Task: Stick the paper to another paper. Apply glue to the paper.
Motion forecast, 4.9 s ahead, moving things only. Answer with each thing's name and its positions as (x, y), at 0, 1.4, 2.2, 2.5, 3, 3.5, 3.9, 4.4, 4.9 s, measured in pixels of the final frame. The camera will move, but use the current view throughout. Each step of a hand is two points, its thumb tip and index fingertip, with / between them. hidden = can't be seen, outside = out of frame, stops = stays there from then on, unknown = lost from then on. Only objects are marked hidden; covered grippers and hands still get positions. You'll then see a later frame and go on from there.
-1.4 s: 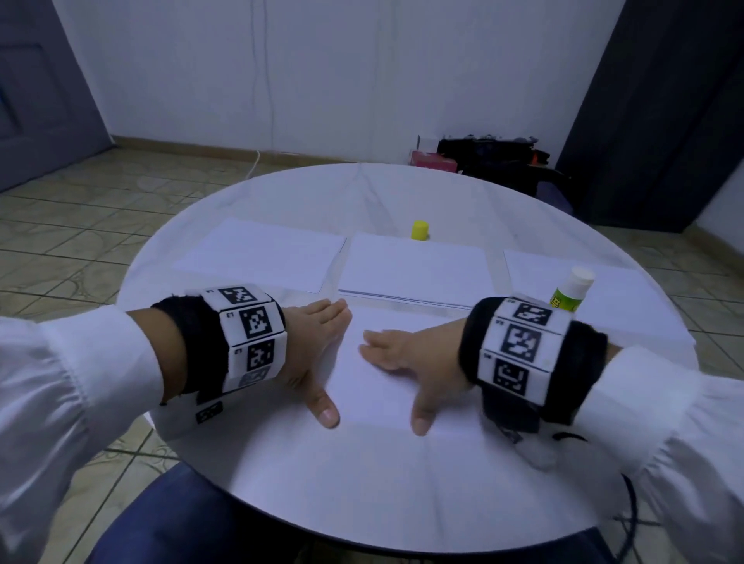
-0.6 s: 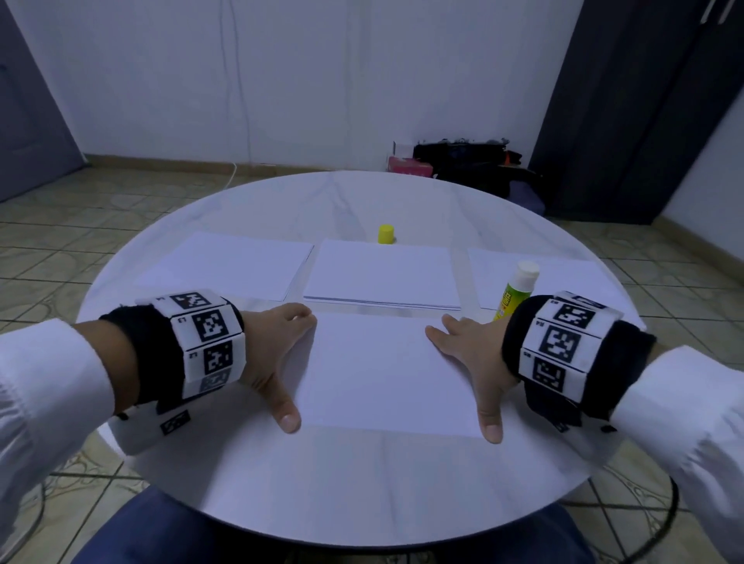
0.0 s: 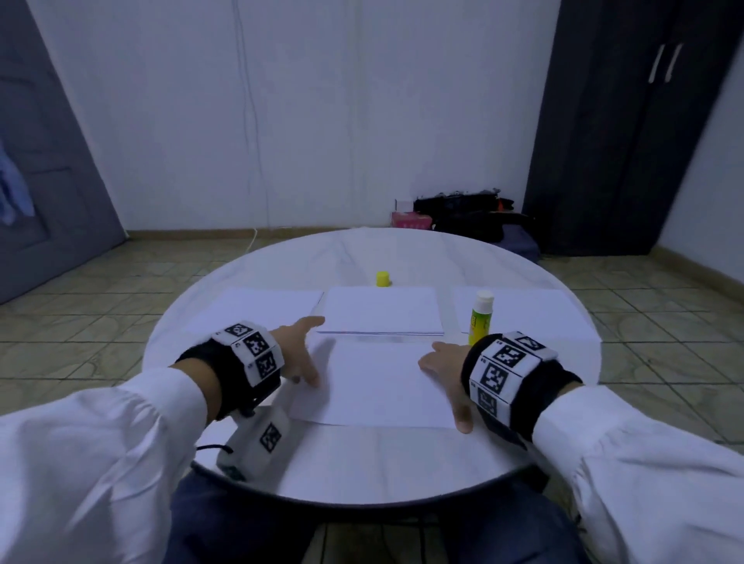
yellow glue stick: (480, 319) (480, 319) (480, 319) (480, 319) (480, 319) (480, 319) (481, 317) (435, 296) (341, 306)
white paper sheet: (374, 379) (379, 306) stops
white paper sheet: (525, 314) (525, 314) (525, 314) (525, 314) (525, 314) (522, 295) (500, 295) (402, 363) (380, 380)
left hand: (317, 384)/(320, 322) (352, 339)/(326, 290) (372, 321)/(357, 275) (453, 305)/(444, 281) (484, 317)/(462, 278) (481, 306)/(479, 250) (446, 293)/(458, 286) (342, 391)/(355, 351) (328, 404)/(341, 371)
right hand: (469, 440)/(440, 379) (412, 337)/(420, 320) (409, 362)/(424, 355) (494, 388)/(509, 379) (524, 339)/(522, 332) (514, 338)/(524, 329) (468, 331)/(470, 326) (432, 308)/(445, 296) (334, 306)/(351, 305)

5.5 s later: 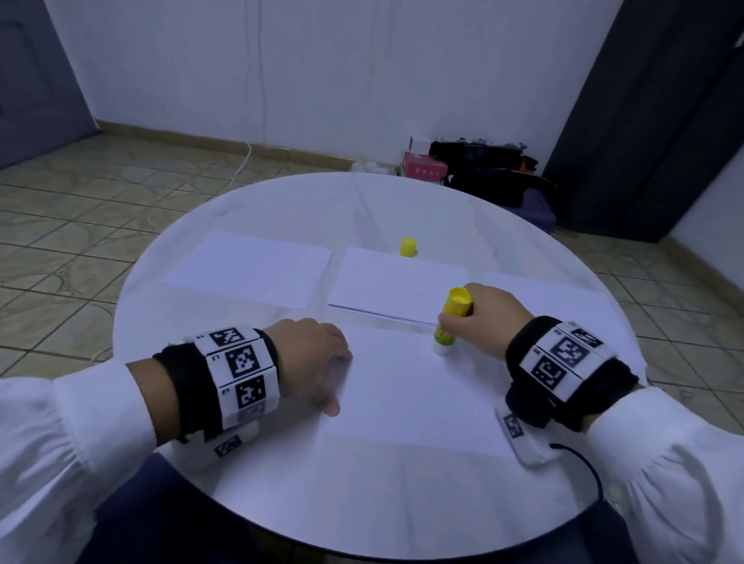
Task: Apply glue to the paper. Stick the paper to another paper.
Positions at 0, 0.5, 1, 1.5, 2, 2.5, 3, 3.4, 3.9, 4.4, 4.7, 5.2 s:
yellow glue stick: (451, 320) (426, 309) (347, 334) (396, 393) (511, 398) (502, 352) (528, 416) (529, 316) (521, 320) stops
left hand: (341, 409)/(350, 354) (335, 421)/(341, 317) (331, 430)/(342, 332) (335, 436)/(340, 310) (326, 430)/(374, 335) (327, 427)/(375, 345) (327, 423)/(374, 344) (316, 413)/(365, 337) (310, 410)/(347, 315) (235, 302)/(230, 275) (227, 289)/(217, 293) (227, 286)/(204, 283)
right hand: (443, 313)/(459, 315) (414, 302)/(433, 306) (328, 329)/(354, 329) (378, 390)/(396, 382) (493, 396)/(498, 387) (485, 343)/(510, 347) (511, 414)/(514, 404) (516, 334)/(519, 316) (521, 366)/(534, 363) (320, 280)/(346, 283) (272, 282)/(311, 276) (273, 285)/(311, 272)

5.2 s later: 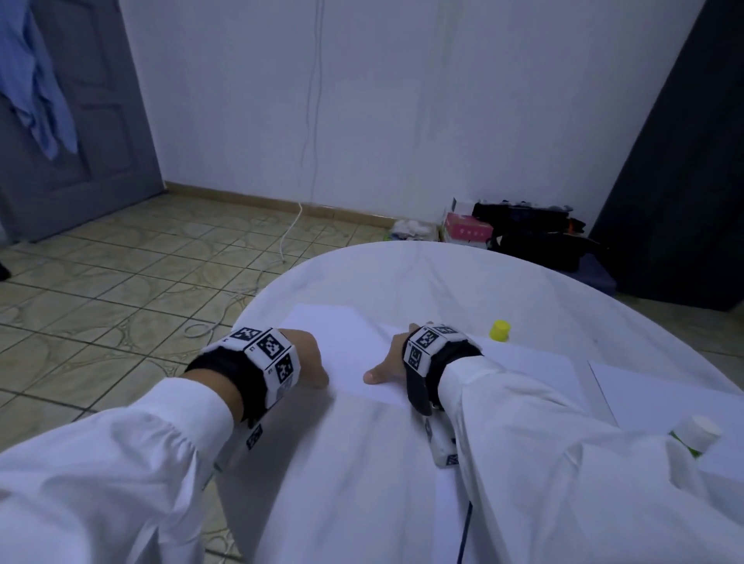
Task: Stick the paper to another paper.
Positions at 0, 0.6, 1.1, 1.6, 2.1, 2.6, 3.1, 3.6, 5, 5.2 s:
white paper sheet: (346, 349) (383, 328) (563, 380) (580, 502) (559, 522) (550, 523) (551, 522) (558, 521) (540, 520) (540, 520)
left hand: (318, 373)/(301, 373) (327, 358)/(314, 354) (438, 400)/(434, 383) (465, 491)/(478, 484) (452, 522)/(472, 519) (451, 530)/(471, 524) (450, 542)/(471, 528) (443, 537)/(469, 528) (439, 538)/(458, 488) (467, 525)/(463, 472)
right hand: (367, 375)/(400, 357) (423, 362)/(424, 370) (627, 459)/(636, 458) outside outside outside outside outside outside/(633, 478) outside/(626, 493)

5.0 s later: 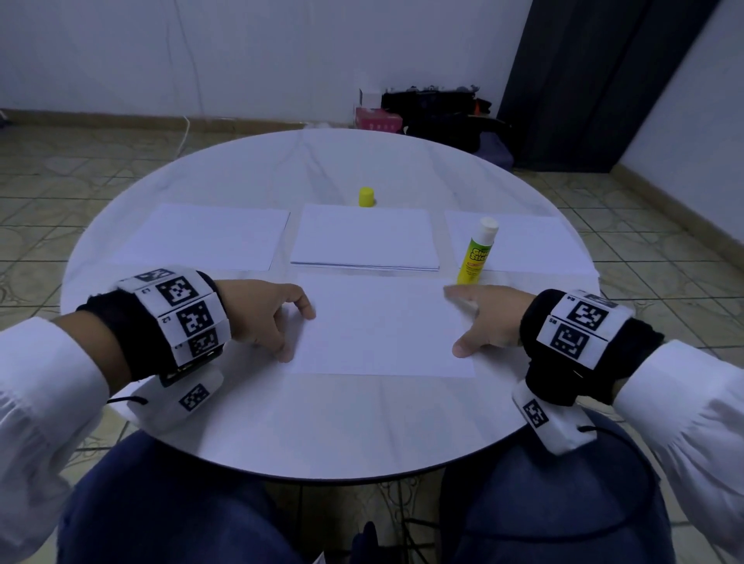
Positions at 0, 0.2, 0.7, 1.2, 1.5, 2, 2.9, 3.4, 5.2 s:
white paper sheet: (379, 326) (379, 326) (379, 326) (379, 326) (379, 326) (379, 326) (379, 326) (372, 322) (368, 228)
left hand: (291, 355)/(311, 319) (311, 339)/(316, 308) (429, 374)/(424, 285) (298, 373)/(320, 277) (297, 375)/(318, 278) (297, 377)/(309, 272) (299, 374)/(320, 264) (305, 330)/(315, 263) (343, 276)/(306, 198)
right hand: (455, 351)/(450, 283) (456, 357)/(446, 295) (457, 357)/(447, 294) (440, 354)/(398, 322) (320, 381)/(289, 343) (377, 378)/(334, 296) (462, 380)/(413, 283) (460, 379)/(414, 281) (404, 257)/(406, 249)

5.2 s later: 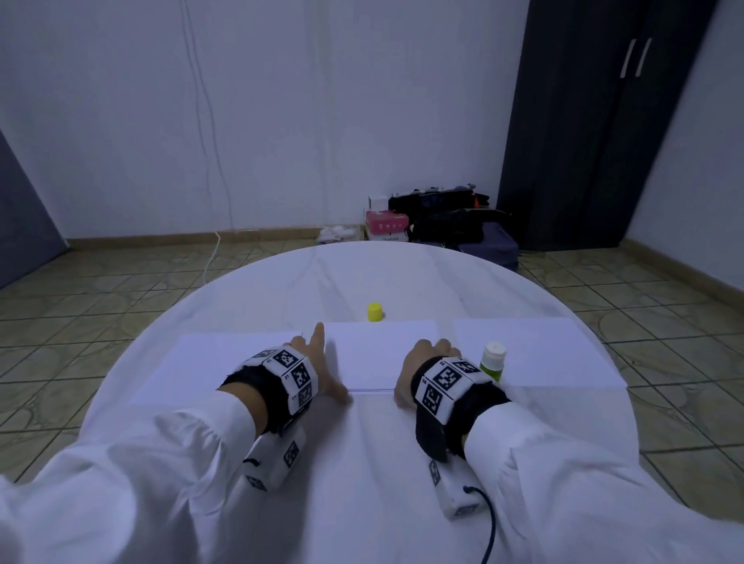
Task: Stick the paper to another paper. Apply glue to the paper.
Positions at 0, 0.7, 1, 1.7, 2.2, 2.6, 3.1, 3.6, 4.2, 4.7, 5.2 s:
yellow glue stick: (492, 364) (492, 364) (492, 364) (492, 364) (492, 364) (496, 353) (417, 364) (315, 393) (426, 388) (401, 383) (306, 442)
white paper sheet: (537, 351) (537, 351) (537, 351) (524, 342) (516, 343) (454, 372) (400, 459) stops
left hand: (353, 402)/(316, 322) (453, 358)/(431, 328) (487, 350)/(456, 306) (491, 326)/(463, 280) (473, 343)/(469, 333) (419, 374)/(420, 357) (326, 525)/(336, 457) (330, 518)/(316, 478) (315, 533)/(315, 474) (316, 535)/(315, 430) outside/(300, 470)
right hand: (414, 380)/(415, 372) (541, 398)/(557, 405) (535, 378)/(521, 364) (533, 380)/(523, 367) (496, 414)/(487, 359) (477, 356)/(498, 369) (417, 377)/(426, 360) (302, 384)/(324, 387) (419, 381)/(439, 383) (392, 376)/(410, 378) (286, 436)/(309, 428)

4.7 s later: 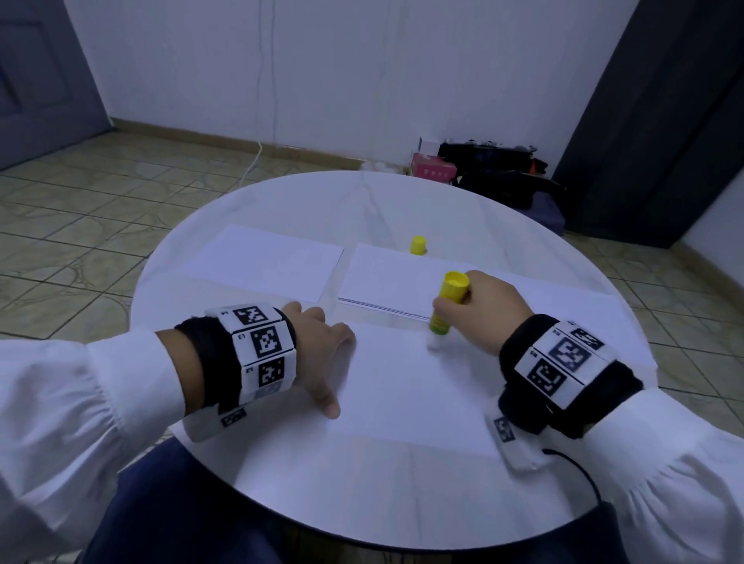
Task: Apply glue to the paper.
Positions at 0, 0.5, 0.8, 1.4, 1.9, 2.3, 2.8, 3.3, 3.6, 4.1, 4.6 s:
yellow glue stick: (446, 307) (349, 336) (352, 381) (497, 411) (511, 347) (527, 412) (545, 314) (546, 330) (555, 314) (555, 314) hidden
left hand: (340, 416)/(348, 334) (333, 440)/(331, 363) (338, 442)/(348, 307) (328, 438)/(364, 332) (321, 426)/(374, 343) (319, 426)/(375, 343) (319, 420)/(368, 342) (322, 414)/(370, 332) (333, 388)/(337, 299) (248, 269)/(230, 261) unknown
right hand: (438, 299)/(455, 304) (331, 326)/(350, 327) (336, 377)/(361, 375) (481, 410)/(487, 402) (493, 334)/(521, 342) (502, 401)/(533, 404) (528, 331)/(534, 329) (526, 368)/(544, 346) (482, 375)/(523, 385) (299, 272)/(334, 266) (290, 292)/(325, 275)

